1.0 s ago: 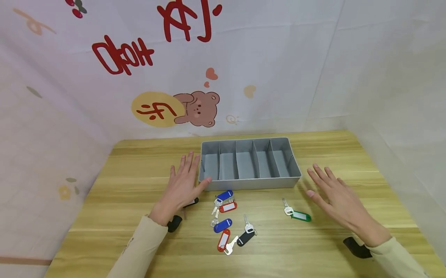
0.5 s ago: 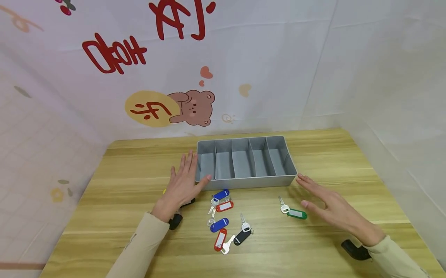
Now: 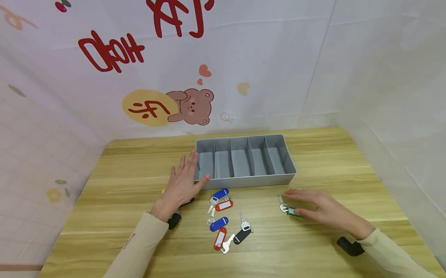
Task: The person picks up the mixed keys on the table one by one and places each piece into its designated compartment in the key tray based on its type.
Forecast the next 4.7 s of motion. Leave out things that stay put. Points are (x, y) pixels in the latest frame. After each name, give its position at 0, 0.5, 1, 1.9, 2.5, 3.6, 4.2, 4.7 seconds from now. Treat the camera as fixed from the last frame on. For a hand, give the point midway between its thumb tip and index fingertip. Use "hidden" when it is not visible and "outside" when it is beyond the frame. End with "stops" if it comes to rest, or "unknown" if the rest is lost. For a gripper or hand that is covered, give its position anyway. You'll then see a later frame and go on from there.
key with green tag: (289, 210) (288, 209) (286, 209) (291, 196) (293, 176) (281, 157) (278, 162) (280, 170)
right hand: (291, 205) (287, 212) (288, 216) (296, 195) (299, 173) (286, 152) (282, 154) (294, 152)

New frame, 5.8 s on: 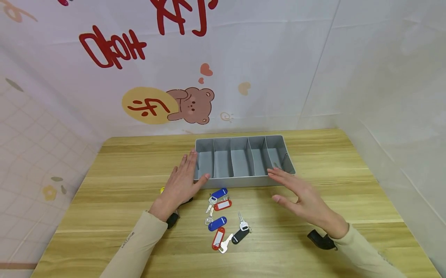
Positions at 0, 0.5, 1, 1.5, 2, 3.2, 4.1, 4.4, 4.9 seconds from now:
key with black tag: (242, 232) (242, 232) (242, 232) (241, 233) (245, 233) (259, 202) (267, 167) (264, 162) (261, 166)
right hand: (272, 187) (258, 208) (249, 227) (247, 232) (251, 234) (260, 200) (271, 164) (268, 159) (263, 162)

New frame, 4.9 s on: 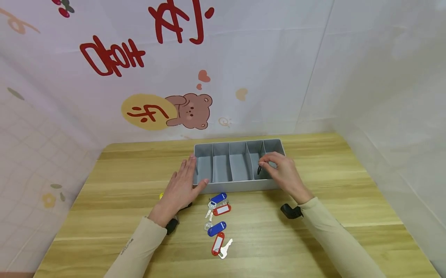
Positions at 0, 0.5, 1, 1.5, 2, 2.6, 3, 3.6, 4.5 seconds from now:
key with black tag: (189, 205) (189, 205) (189, 205) (189, 205) (189, 205) (189, 205) (189, 205) (189, 205) (169, 211)
right hand: (261, 165) (258, 163) (271, 157) (285, 164) stops

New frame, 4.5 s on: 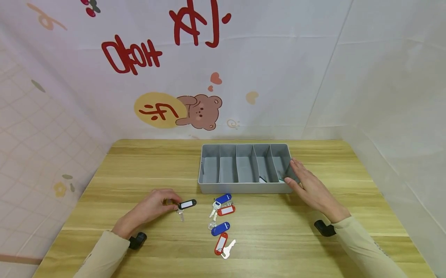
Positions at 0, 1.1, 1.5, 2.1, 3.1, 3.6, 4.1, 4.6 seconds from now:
key with black tag: (185, 205) (185, 201) (194, 199) (214, 193) (252, 183) (271, 173) stops
left hand: (180, 207) (183, 199) (191, 195) (211, 189) (253, 176) (273, 167) stops

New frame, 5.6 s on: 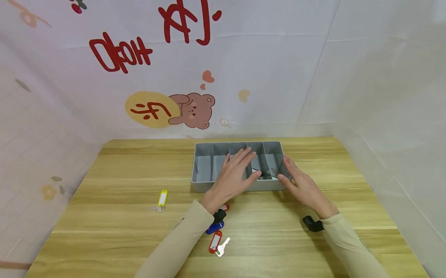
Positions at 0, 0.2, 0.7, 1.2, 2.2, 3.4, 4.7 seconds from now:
left hand: (259, 163) (252, 164) (228, 170) (206, 178) (173, 194) (164, 204) (163, 209)

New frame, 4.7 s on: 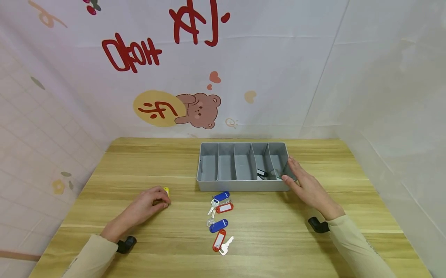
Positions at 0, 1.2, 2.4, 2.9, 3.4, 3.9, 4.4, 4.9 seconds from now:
key with yellow tag: (167, 195) (189, 192) (237, 172) (247, 167) (250, 170) (248, 170) (246, 170) (245, 175)
left hand: (168, 207) (188, 190) (239, 168) (251, 164) (256, 163) (255, 162) (251, 162) (244, 160)

